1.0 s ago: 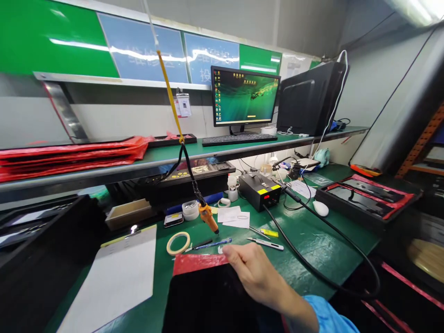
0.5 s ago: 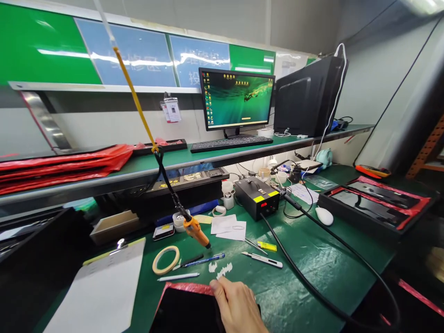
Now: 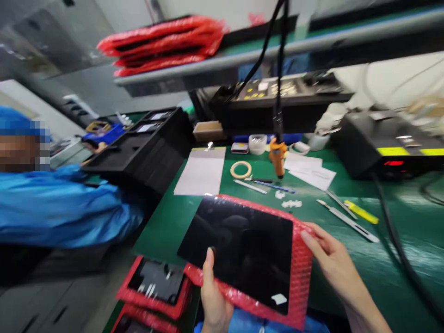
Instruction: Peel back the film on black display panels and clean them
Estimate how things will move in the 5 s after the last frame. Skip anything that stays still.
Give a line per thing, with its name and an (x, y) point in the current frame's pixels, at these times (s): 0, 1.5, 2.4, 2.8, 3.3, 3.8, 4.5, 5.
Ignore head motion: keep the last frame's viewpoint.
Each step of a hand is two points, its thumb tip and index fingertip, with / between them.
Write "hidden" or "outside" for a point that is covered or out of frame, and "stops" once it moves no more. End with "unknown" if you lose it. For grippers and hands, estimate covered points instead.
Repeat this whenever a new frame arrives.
black display panel on red bubble wrap: (241, 252) (235, 303) (236, 302) (236, 304) (238, 303) stops
left hand: (205, 243)/(221, 236) (174, 255)/(208, 236) (215, 287)/(216, 269) (214, 286)/(216, 269) (213, 283)/(216, 265) (217, 275)/(219, 266) (214, 282)/(215, 267) (218, 280)/(215, 266)
right hand: (299, 227)/(285, 231) (251, 248)/(253, 243) (261, 247)/(269, 242) (262, 247)/(266, 253) (253, 268)/(272, 262) (263, 258)/(266, 265) (262, 264)/(266, 271) (260, 259)/(263, 263)

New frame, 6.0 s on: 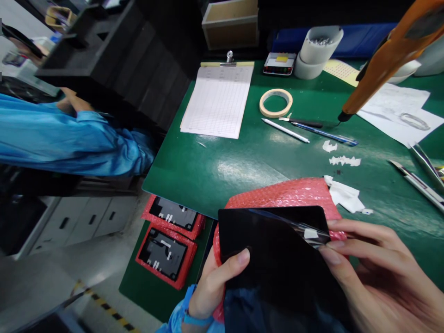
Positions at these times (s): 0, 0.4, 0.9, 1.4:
black display panel on red bubble wrap: (281, 277) (280, 278) (277, 279) (271, 278)
left hand: (249, 243)/(237, 216) (250, 240)/(243, 220) (249, 238)/(248, 220) (249, 235)/(241, 209)
right hand: (300, 265)/(330, 256) (318, 244)/(328, 251) (313, 235)/(325, 241) (306, 213)/(318, 213)

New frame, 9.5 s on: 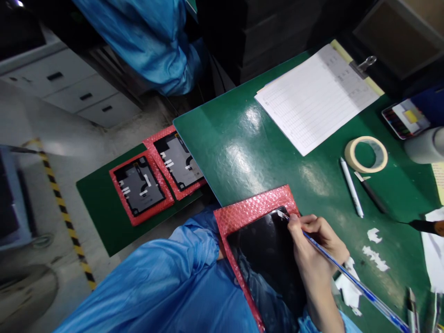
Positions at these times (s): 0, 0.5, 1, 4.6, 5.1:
black display panel on red bubble wrap: hidden hidden (267, 275) outside outside
blue ballpoint pen: (347, 276) (343, 249) (328, 218) stops
right hand: (292, 214)/(305, 242) (316, 214)/(317, 209) (305, 277)/(309, 265) outside outside

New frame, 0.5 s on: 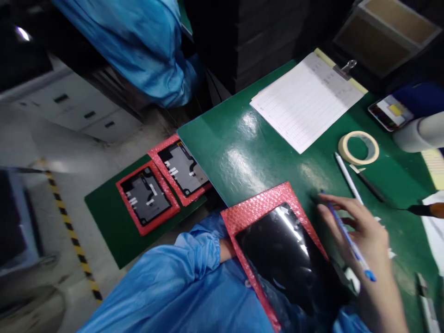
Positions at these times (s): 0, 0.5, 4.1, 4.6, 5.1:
black display panel on red bubble wrap: hidden (278, 271) outside stops
blue ballpoint pen: (348, 239) (331, 211) stops
right hand: (318, 206)/(320, 201) (314, 266)/(317, 256) outside outside outside

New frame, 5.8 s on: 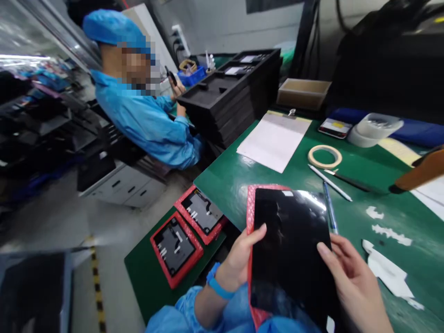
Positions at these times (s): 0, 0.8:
black display panel on red bubble wrap: (293, 259) (273, 224)
left hand: (270, 222)/(275, 222) (247, 210)/(260, 206)
right hand: (316, 243)/(313, 234) (315, 265)/(313, 272)

